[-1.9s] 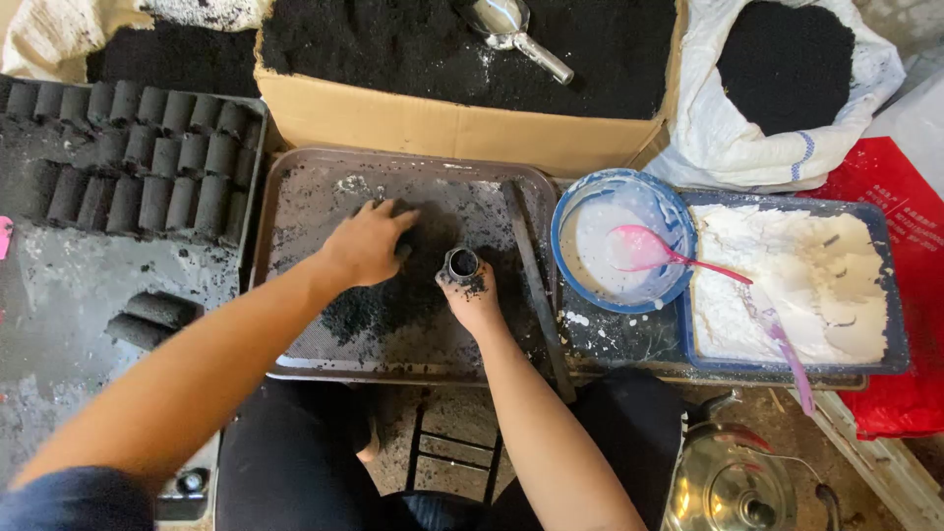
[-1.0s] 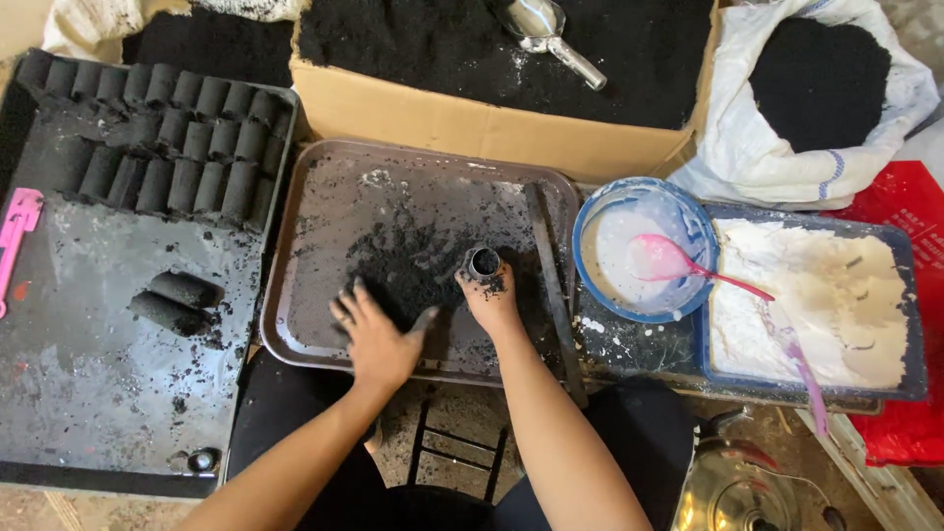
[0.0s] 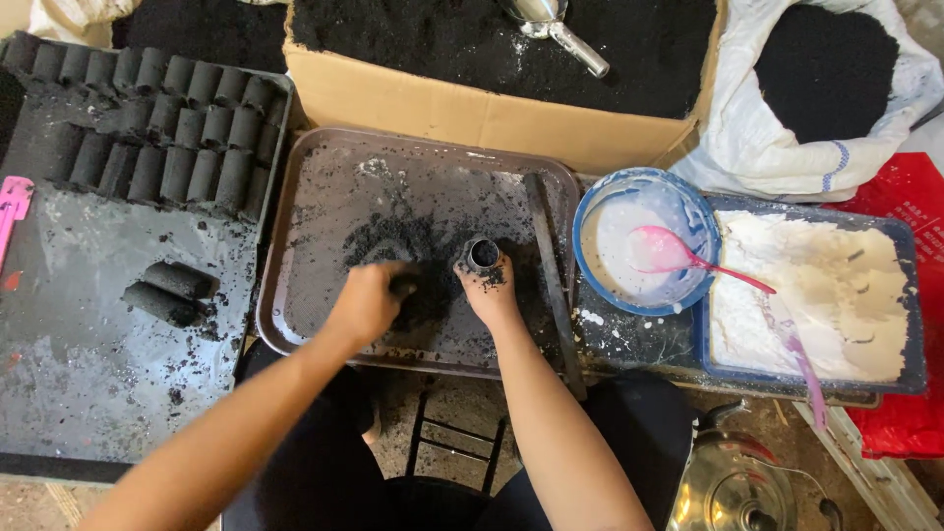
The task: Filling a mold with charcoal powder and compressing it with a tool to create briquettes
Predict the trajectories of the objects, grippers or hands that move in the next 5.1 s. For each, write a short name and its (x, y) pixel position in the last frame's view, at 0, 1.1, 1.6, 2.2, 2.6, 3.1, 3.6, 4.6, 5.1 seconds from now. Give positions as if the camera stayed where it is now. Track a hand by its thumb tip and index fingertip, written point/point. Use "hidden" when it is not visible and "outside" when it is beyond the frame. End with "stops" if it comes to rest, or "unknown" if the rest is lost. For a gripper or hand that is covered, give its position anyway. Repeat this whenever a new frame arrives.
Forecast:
left hand: (413, 287)/(420, 276) (466, 232)/(492, 221) (467, 232)/(496, 216) (459, 265)/(503, 255) (444, 276)/(487, 247) (443, 282)/(439, 213) (470, 276)/(478, 236) (480, 283)/(485, 265) (478, 282)/(482, 260)
right hand: (453, 264)/(461, 261) (479, 252)/(473, 242) (480, 251)/(474, 237) (478, 257)/(474, 253) (485, 238)/(484, 237) (472, 252)/(467, 243) (473, 271)/(471, 238) (515, 260)/(500, 225) (483, 248)/(492, 234)

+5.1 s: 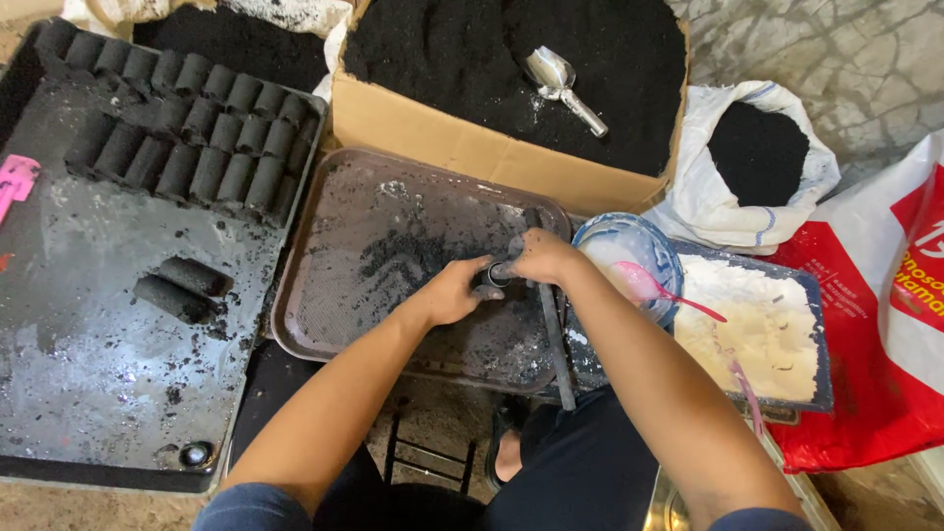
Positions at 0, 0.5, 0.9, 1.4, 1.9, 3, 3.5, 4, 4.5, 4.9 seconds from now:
metal tube mold: (496, 276) (490, 277) (493, 275) (483, 280) (489, 275) (485, 272) (495, 276) (512, 282) (534, 281) (538, 285)
left hand: (503, 293)/(506, 274) (487, 293)/(501, 275) (489, 291)/(501, 277) (489, 290)/(503, 272) (484, 294)/(496, 266) (484, 293)/(491, 263) (496, 294)/(497, 263) (476, 307)/(467, 264) (472, 343)/(400, 284) (478, 335)/(419, 270)
right hand: (504, 265)/(507, 255) (504, 268)/(512, 268) (510, 263)/(514, 257) (496, 257)/(501, 264) (508, 267)/(527, 256) (504, 268)/(503, 276) (536, 286)/(529, 266) (492, 286)/(505, 270) (510, 289)/(527, 289) (525, 291)/(532, 286)

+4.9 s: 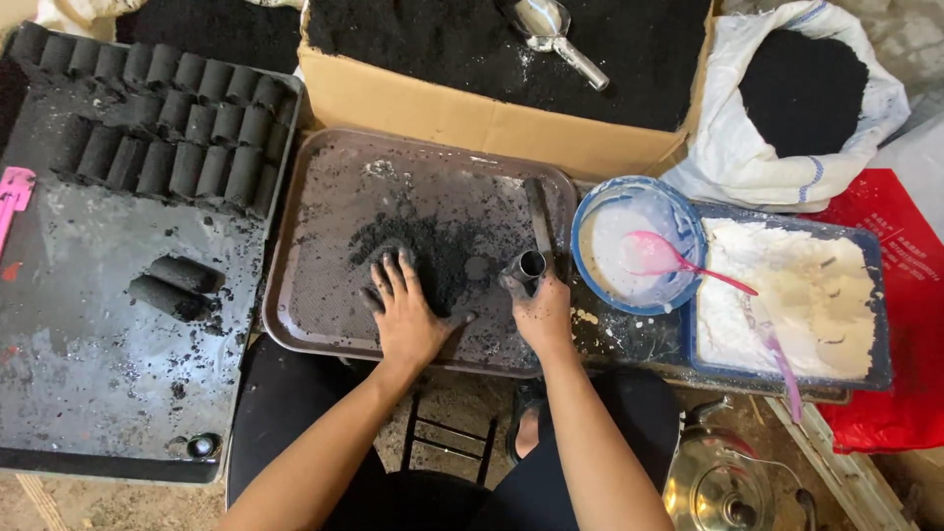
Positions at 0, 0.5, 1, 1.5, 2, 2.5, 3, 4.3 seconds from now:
metal tube mold: (529, 265) (528, 256) (554, 264) (531, 278) (518, 267) (507, 256) (503, 256) (496, 254)
left hand: (468, 322)/(401, 255) (476, 333)/(427, 255) (496, 311)/(488, 267) (502, 303)/(518, 248) (427, 335)/(386, 244) (460, 270)/(402, 197) (442, 305)/(438, 262) (438, 255)/(442, 249)
right hand: (514, 273)/(524, 267) (501, 269)/(514, 256) (528, 264)/(542, 251) (503, 282)/(522, 266) (495, 272)/(509, 258) (483, 265)/(500, 251) stops

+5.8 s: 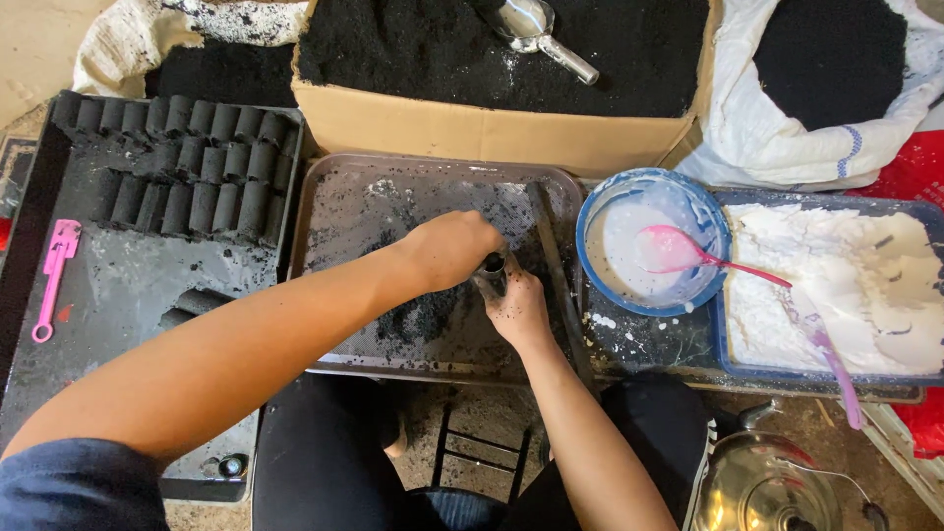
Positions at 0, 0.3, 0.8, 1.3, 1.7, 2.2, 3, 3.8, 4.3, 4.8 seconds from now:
left hand: (477, 249)/(482, 255) (476, 247)/(480, 254) (478, 248)/(489, 252) (477, 245)/(495, 243) (460, 292)/(465, 253) (436, 340)/(377, 277) (419, 316)/(434, 304) (468, 247)/(483, 252) (474, 248)/(485, 254) (476, 246)/(508, 246)

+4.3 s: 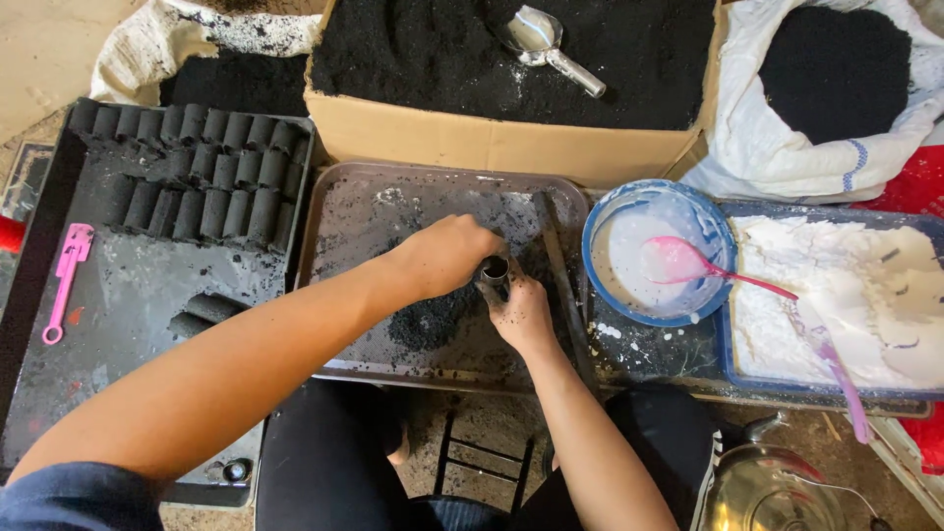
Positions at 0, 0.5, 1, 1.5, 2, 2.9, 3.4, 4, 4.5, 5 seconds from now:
left hand: (482, 256)/(492, 262) (484, 254)/(515, 255) (460, 257)/(488, 242) (451, 298)/(465, 295) (465, 338)/(388, 283) (422, 330)/(435, 316) (462, 277)/(463, 273) (478, 253)/(502, 248) (457, 256)/(474, 237) (457, 284)/(445, 252)

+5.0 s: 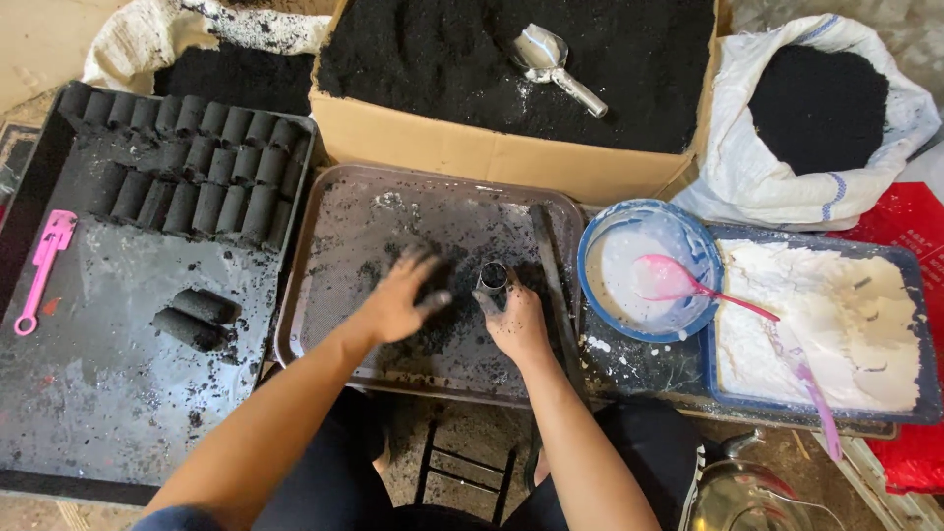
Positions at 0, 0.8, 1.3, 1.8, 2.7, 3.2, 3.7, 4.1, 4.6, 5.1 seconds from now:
left hand: (457, 291)/(445, 259) (441, 298)/(443, 299) (485, 269)/(501, 268) (508, 291)/(515, 255) (498, 314)/(495, 247) (492, 324)/(499, 270) (497, 314)/(495, 281) (494, 311)/(499, 286) (493, 305)/(504, 285) (489, 294)/(499, 258)
right hand: (479, 294)/(494, 266) (480, 293)/(495, 265) (480, 288)/(495, 263) (487, 287)/(502, 268) (484, 302)/(488, 274) (489, 283)/(491, 276) (484, 299)/(486, 295) (496, 305)/(497, 274) (492, 295)/(494, 288) (510, 310)/(506, 299)

